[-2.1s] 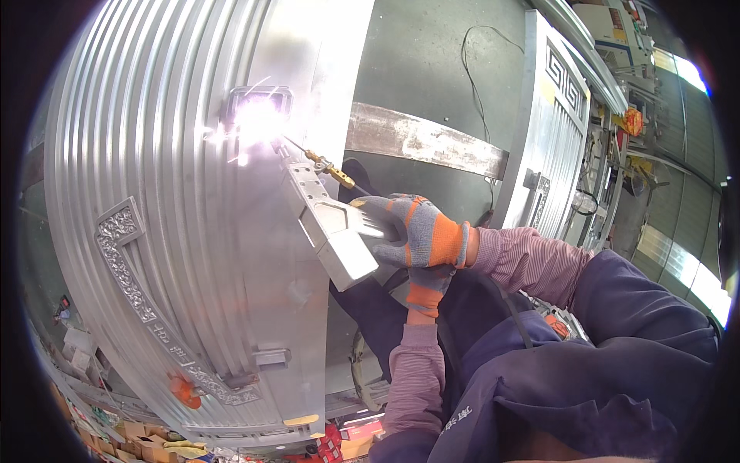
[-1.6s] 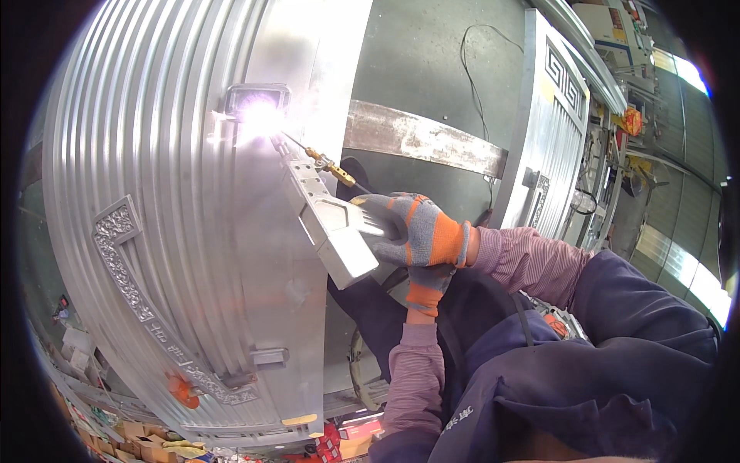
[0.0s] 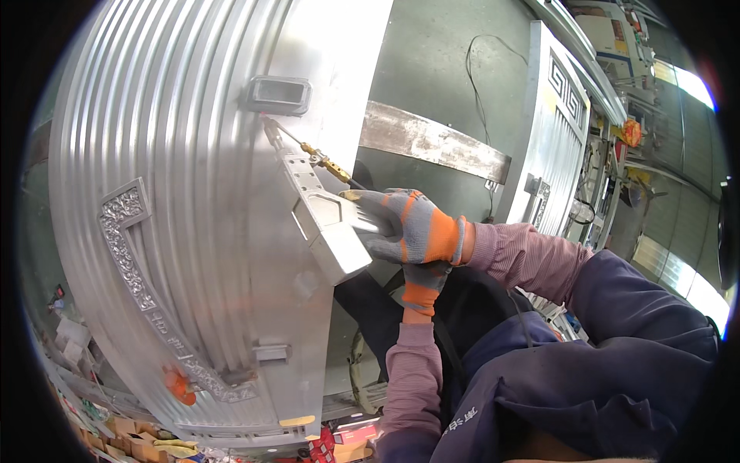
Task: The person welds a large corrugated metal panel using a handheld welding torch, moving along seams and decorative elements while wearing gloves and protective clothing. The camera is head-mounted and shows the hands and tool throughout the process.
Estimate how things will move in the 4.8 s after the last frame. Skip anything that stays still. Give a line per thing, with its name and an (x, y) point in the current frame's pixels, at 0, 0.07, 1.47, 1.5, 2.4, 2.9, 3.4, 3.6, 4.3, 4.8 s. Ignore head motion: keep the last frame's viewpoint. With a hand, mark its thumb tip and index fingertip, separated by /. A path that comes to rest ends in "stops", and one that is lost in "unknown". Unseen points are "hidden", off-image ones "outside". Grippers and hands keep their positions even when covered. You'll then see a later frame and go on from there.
silver handheld laser welding gun: (323, 219) (323, 219) hidden hidden (376, 12) (375, 7) (378, 4) (371, 6) (382, 5) (390, 13)
left hand: (449, 246)/(435, 225) (448, 247)/(434, 225) (299, 149)/(259, 141) (286, 166)/(247, 158) (292, 140)/(242, 123) (294, 139)/(245, 113) (291, 142)/(245, 118) (289, 143)/(242, 124) (291, 135)/(241, 118) (284, 150)/(236, 129)

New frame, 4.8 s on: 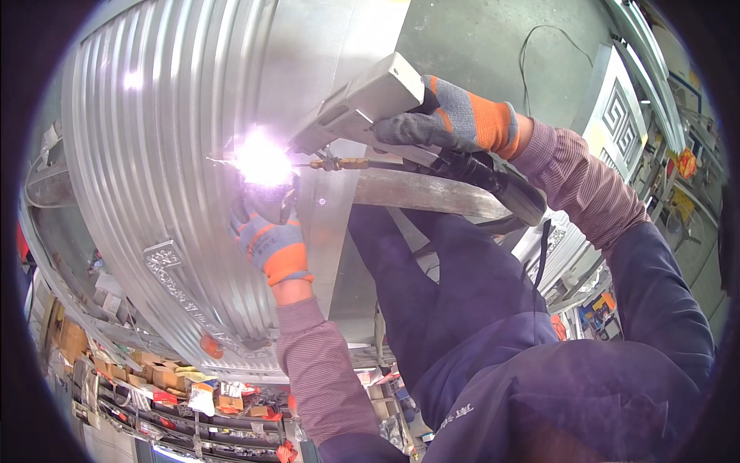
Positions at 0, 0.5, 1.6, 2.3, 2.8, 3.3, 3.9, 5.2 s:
silver handheld laser welding gun: (365, 110) (374, 109) (391, 112) (347, 111) (348, 109) (349, 107) (350, 105) (381, 108)
right hand: (390, 129)/(367, 113) (400, 129)/(380, 121) (417, 136)/(400, 130) (377, 134)/(358, 117) (381, 131)/(360, 111) (379, 127)/(357, 117) (375, 127)/(358, 119) (402, 132)/(387, 127)

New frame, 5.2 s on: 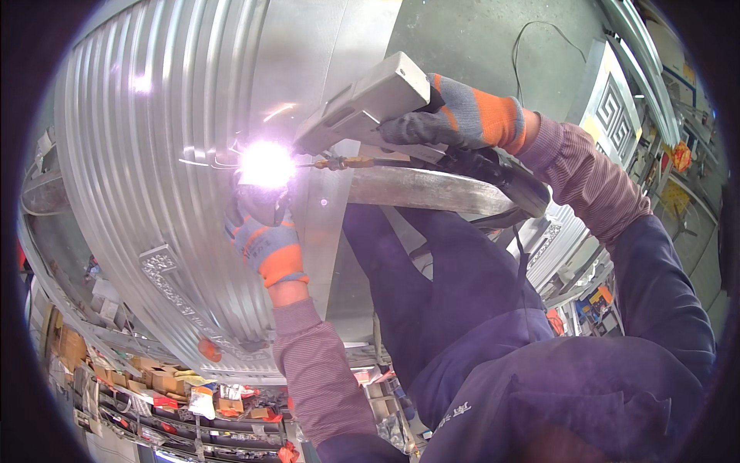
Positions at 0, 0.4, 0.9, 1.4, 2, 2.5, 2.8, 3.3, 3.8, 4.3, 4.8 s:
silver handheld laser welding gun: (371, 109) (374, 112) (376, 119) (456, 156) (408, 251) (395, 247) (394, 244) (392, 241) (394, 247) (388, 250) (388, 255)
left hand: (281, 220)/(234, 206) (279, 218)/(232, 203) (280, 217)/(230, 202) (263, 216)/(226, 205) (238, 187)/(213, 184) (239, 184)/(210, 184) (241, 184)/(213, 185) (234, 171)/(209, 181) (234, 177)/(215, 185) (233, 181)/(220, 183) (237, 180)/(221, 186)
right hand: (393, 133)/(377, 128) (396, 138)/(377, 121) (409, 139)/(388, 130) (489, 188)/(463, 173) (410, 277)/(397, 266) (396, 270)/(386, 261) (393, 266)/(383, 258) (390, 268)/(377, 253) (390, 273)/(380, 255) (387, 272)/(378, 263) (385, 278)/(378, 267)

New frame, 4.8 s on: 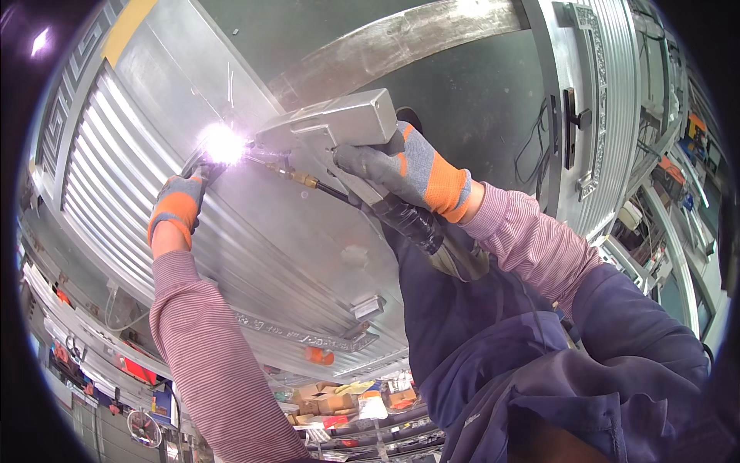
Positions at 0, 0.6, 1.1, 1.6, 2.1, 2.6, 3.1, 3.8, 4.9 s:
silver handheld laser welding gun: (327, 128) (324, 111) (316, 108) (316, 107) (319, 113) (325, 120) (332, 125) (466, 126) (514, 254)
left hand: (196, 177)/(194, 192) (197, 177)/(195, 192) (194, 181)/(195, 193) (201, 169)/(196, 197) (200, 171)/(195, 195) (198, 173)/(196, 193) (197, 176)/(195, 191) (207, 159)/(188, 186) (496, 314)/(504, 297)
right hand: (343, 158)/(333, 152) (345, 137)/(337, 138) (335, 137)/(324, 133) (332, 135)/(322, 131) (340, 145)/(325, 140) (341, 152)/(328, 139) (353, 158)/(337, 149) (494, 170)/(476, 131) (564, 317)/(591, 279)

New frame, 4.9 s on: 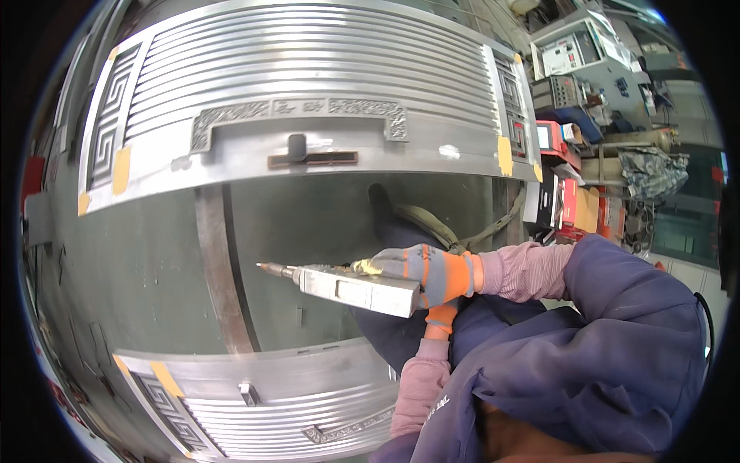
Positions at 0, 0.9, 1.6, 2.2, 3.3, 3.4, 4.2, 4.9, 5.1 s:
silver handheld laser welding gun: (353, 289) (496, 149) (476, 176) (462, 171) (462, 152) (462, 152) (461, 154) (460, 162) (454, 168)
ornate engraved metal door handle: (298, 108) (298, 108) (315, 113) (337, 58) (369, 57) stops
left hand: (461, 281)/(454, 263) (413, 183)/(409, 168) (302, 127)/(312, 101) (320, 73)/(332, 47) (382, 146)/(383, 126) (383, 143)/(385, 123) (385, 137)/(389, 113) stops
right hand: (396, 302)/(365, 267) (515, 168)/(503, 161) (503, 198)/(485, 188) (490, 188)/(473, 183) (469, 162)/(461, 162) (468, 162)/(461, 162) (465, 163)/(457, 163) (465, 171)/(457, 171) (459, 179)/(453, 179)

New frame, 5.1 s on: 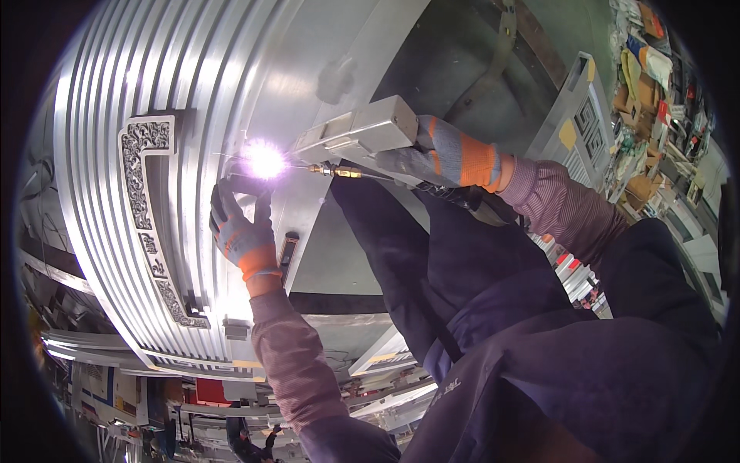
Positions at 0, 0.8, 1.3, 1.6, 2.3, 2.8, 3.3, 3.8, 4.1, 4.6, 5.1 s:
silver handheld laser welding gun: (361, 135) (374, 132) (338, 124) (340, 120) (342, 119) (349, 122) (358, 125) (364, 128) (368, 129) (377, 130) (376, 121)
left hand: (266, 194)/(224, 180) (263, 193)/(223, 182) (263, 194)/(224, 181) (264, 193)/(223, 180) (264, 193)/(225, 180) (262, 194)/(225, 181) (264, 194)/(222, 180) (263, 194)/(223, 182) (260, 194)/(223, 183) (263, 193)/(222, 181) (480, 256)/(450, 212)
right hand: (386, 162)/(377, 142) (402, 166)/(381, 134) (354, 153)/(346, 132) (353, 146)/(346, 127) (356, 148)/(344, 127) (366, 149)/(352, 132) (372, 151)/(361, 135) (380, 155)/(368, 135) (383, 160)/(371, 137) (413, 151)/(397, 133) (469, 122)/(411, 119)

